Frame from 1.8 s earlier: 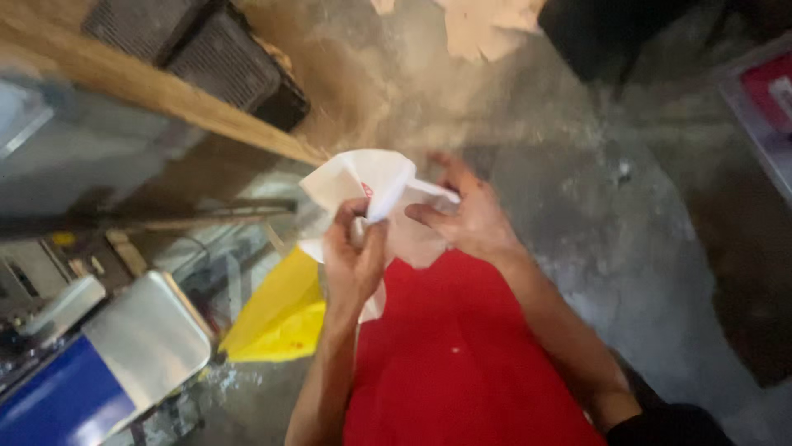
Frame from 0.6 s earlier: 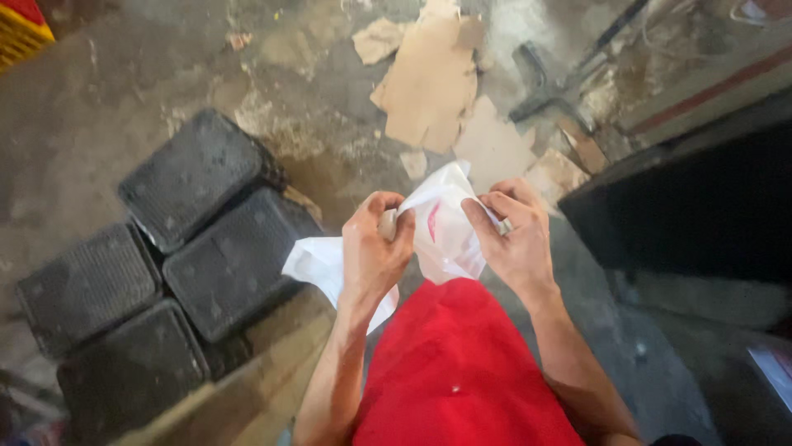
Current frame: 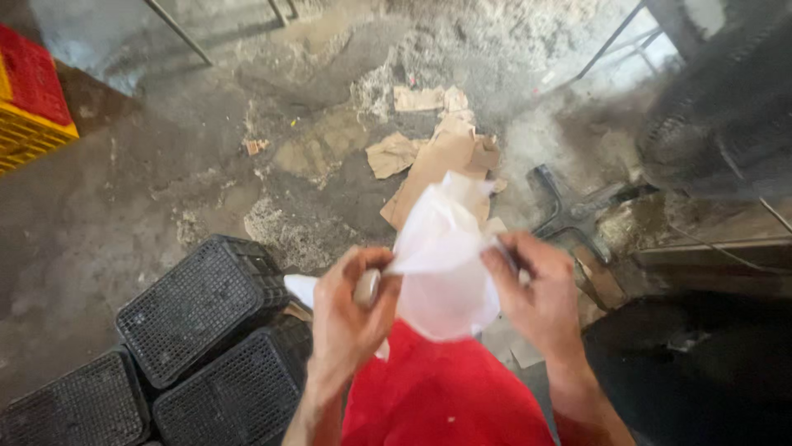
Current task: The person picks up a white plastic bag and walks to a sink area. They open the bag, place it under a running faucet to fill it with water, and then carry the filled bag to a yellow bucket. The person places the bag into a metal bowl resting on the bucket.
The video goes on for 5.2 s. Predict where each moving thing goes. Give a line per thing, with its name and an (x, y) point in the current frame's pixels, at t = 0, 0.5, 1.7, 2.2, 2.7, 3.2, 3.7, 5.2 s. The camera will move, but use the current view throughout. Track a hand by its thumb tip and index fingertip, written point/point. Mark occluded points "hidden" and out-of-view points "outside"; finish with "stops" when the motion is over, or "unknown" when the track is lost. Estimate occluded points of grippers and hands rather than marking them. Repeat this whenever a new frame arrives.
white plastic bag with red logo: (445, 258) (405, 4) outside outside outside outside outside outside
white plastic bag with red logo: (302, 290) (292, 8) outside outside outside outside outside outside
left hand: (394, 275)/(388, 261) outside outside outside outside outside outside outside
right hand: (484, 252)/(486, 255) outside outside outside outside outside outside outside

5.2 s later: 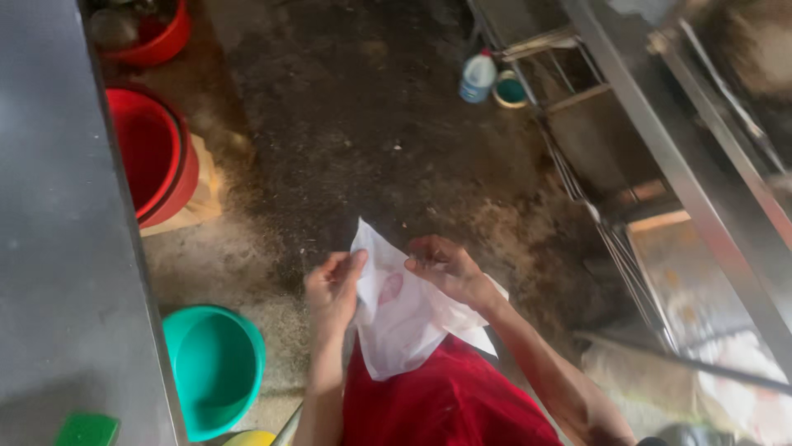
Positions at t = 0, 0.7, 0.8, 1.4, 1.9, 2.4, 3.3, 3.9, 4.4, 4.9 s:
white plastic bag with red logo: (476, 322) (382, 47) (366, 19) outside outside outside outside outside outside outside
white plastic bag with red logo: (391, 304) (344, 17) outside outside outside outside outside outside outside outside
left hand: (360, 258)/(361, 260) (324, 21)/(311, 19) outside outside outside outside outside outside outside outside
right hand: (408, 263)/(409, 247) outside/(367, 0) outside outside outside outside outside outside outside outside

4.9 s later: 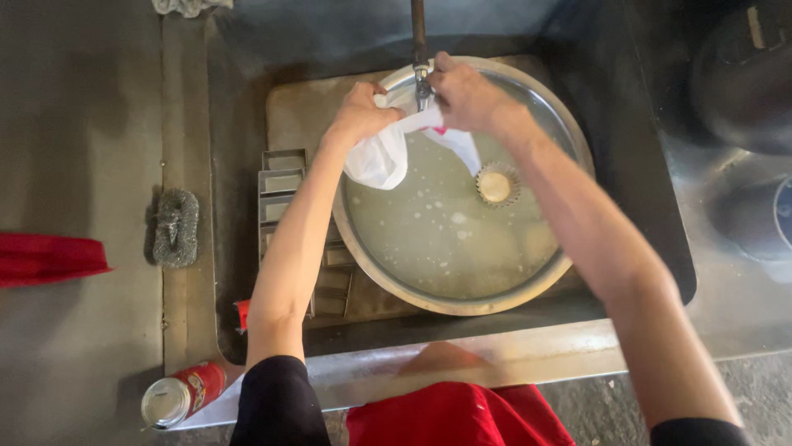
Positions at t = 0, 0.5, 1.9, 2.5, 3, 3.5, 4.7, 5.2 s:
left hand: (400, 116)/(381, 95) (395, 98)/(384, 93) (386, 102)/(379, 102) (382, 95)/(373, 95) (380, 95)/(373, 97) (381, 95)/(373, 95) (385, 91)/(378, 90) (389, 89)/(382, 88)
right hand: (434, 110)/(434, 91) (460, 91)/(443, 82) (450, 114)/(437, 85) (450, 95)/(452, 91) (447, 91)/(442, 94) (446, 90)/(443, 95) (459, 82)/(455, 91) (462, 79)/(458, 85)

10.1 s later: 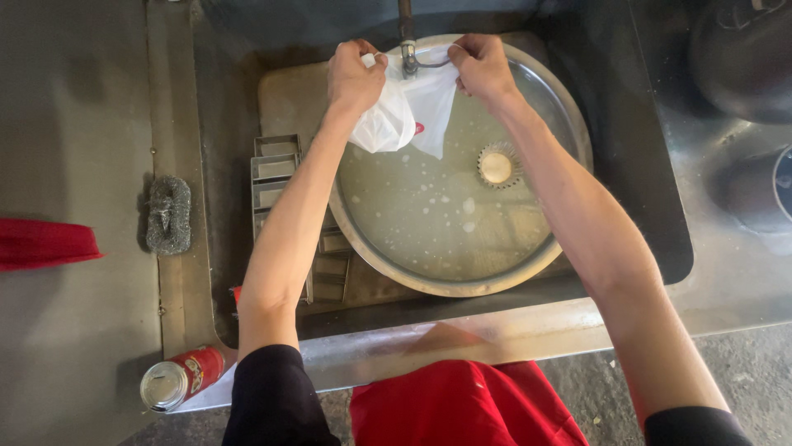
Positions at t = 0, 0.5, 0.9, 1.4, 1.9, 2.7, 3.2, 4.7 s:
white plastic bag with red logo: (429, 103) (425, 115) (423, 115) (423, 114) (424, 107) (431, 108) (433, 108) (413, 123)
white plastic bag with red logo: (385, 121) (382, 129) (383, 134) (382, 137) (380, 138) (384, 132) (386, 129) (362, 154)
left hand: (383, 56)/(376, 58) (382, 65)/(374, 63) (385, 70)/(374, 67) (383, 76)/(375, 79) (383, 76)/(374, 78) (388, 74)/(386, 86) (391, 73)/(386, 82) (378, 100)/(365, 82)
right hand: (451, 48)/(448, 58) (452, 60)/(449, 67) (445, 69)/(440, 76) (442, 75)/(436, 80) (441, 74)/(440, 81) (454, 63)/(455, 75) (454, 61)/(455, 72) (452, 85)/(448, 81)

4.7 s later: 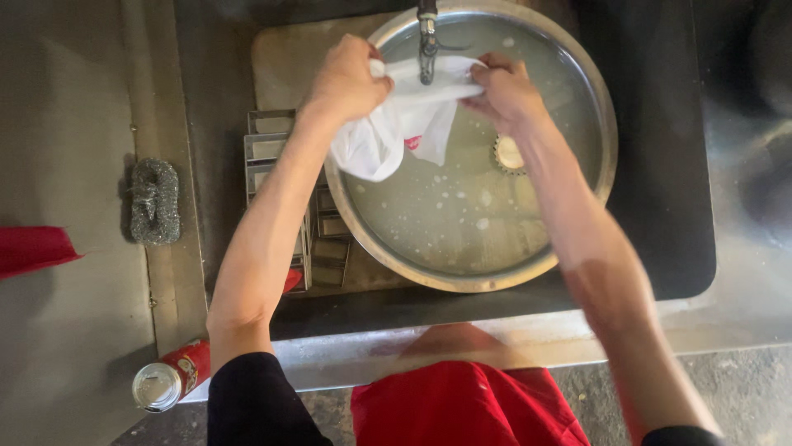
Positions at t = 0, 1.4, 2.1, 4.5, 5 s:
white plastic bag with red logo: (427, 109) (453, 95) (458, 79) (477, 66) (458, 83)
white plastic bag with red logo: (368, 144) (414, 112) (418, 105) (435, 92) (419, 104)
left hand: (388, 82)/(373, 59) (404, 68)/(417, 74) (410, 49)/(395, 41) (426, 29)/(424, 38) (411, 54)/(400, 43)
right hand: (475, 66)/(470, 60) (464, 62)/(460, 50) (465, 28)/(466, 35) unknown

